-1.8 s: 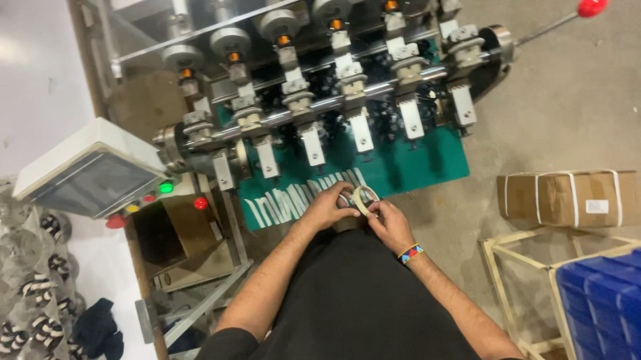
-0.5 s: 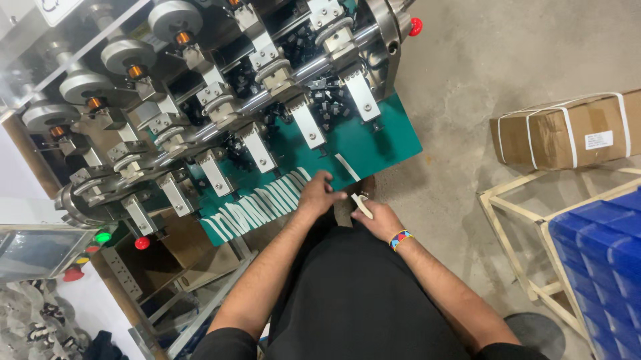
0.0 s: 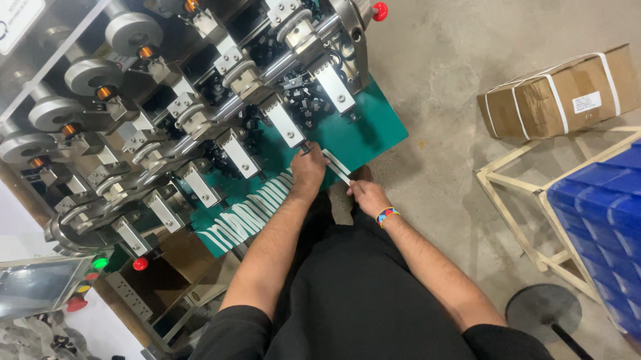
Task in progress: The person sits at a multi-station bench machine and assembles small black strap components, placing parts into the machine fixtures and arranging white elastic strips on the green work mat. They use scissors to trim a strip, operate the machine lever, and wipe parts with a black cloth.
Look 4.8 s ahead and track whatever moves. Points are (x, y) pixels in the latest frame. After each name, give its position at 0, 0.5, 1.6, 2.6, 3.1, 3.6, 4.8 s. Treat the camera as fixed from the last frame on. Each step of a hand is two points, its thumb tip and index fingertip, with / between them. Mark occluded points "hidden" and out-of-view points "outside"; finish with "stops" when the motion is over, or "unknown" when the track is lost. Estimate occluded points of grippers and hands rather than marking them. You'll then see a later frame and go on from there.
roll of cream tape: (354, 189) (346, 209) (345, 201) (339, 200) (336, 213) (332, 205) (366, 184)
white tape strip: hidden hidden (328, 184) (320, 172) (320, 172) (320, 172) hidden
left hand: (323, 152)/(320, 155) (342, 204)/(330, 198) (319, 171)/(310, 170) (313, 168)/(302, 164) (328, 208)/(318, 204) (305, 171)/(292, 159) (338, 149)/(331, 147)
right hand: (351, 180)/(350, 193) (337, 213)/(341, 208) (342, 193)/(339, 205) (331, 187)/(334, 201) (328, 220)/(331, 214) (323, 189)/(327, 205) (361, 169)/(358, 183)

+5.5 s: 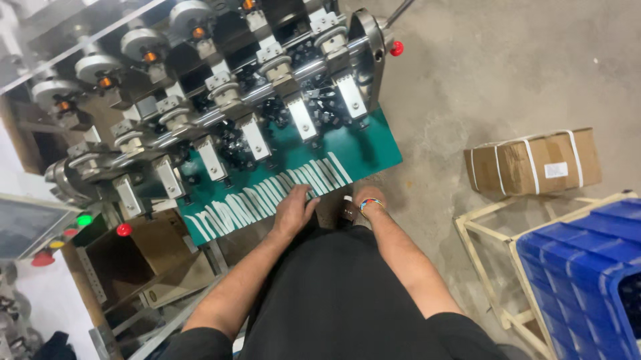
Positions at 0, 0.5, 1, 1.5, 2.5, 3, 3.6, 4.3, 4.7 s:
roll of cream tape: (391, 226) (412, 240) (261, 164) (231, 144) stops
left hand: (315, 200)/(308, 188) (267, 310)/(265, 314) (259, 284)/(262, 282) (250, 276)/(254, 270) (249, 257)/(250, 249) (254, 272)/(254, 267) (253, 298)/(253, 297) (238, 230)/(238, 228) (195, 139)/(171, 129)
right hand: (352, 186)/(360, 193) (399, 243)/(408, 239) (279, 167)/(265, 156) (312, 208)/(307, 194) (336, 181)/(341, 176) (309, 83)/(312, 63) (309, 35)/(338, 21) (298, 67)/(305, 66) (341, 158)/(344, 143)

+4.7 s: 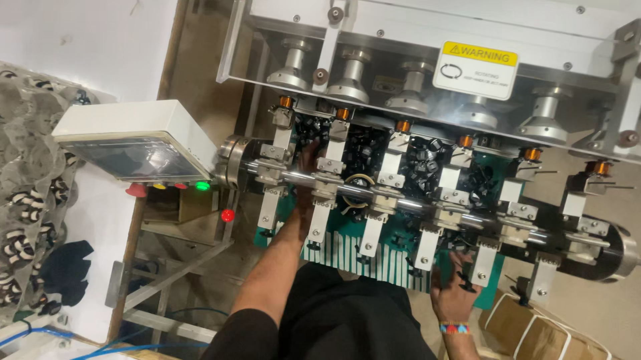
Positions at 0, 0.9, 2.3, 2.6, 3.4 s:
left hand: (336, 169)/(322, 147) (322, 116)/(321, 117) (313, 260)/(311, 250) (304, 272)/(303, 267) (314, 287)/(310, 285)
right hand: (439, 268)/(452, 259) outside (413, 312)/(417, 307) (421, 271)/(415, 258) (397, 242)/(383, 228)

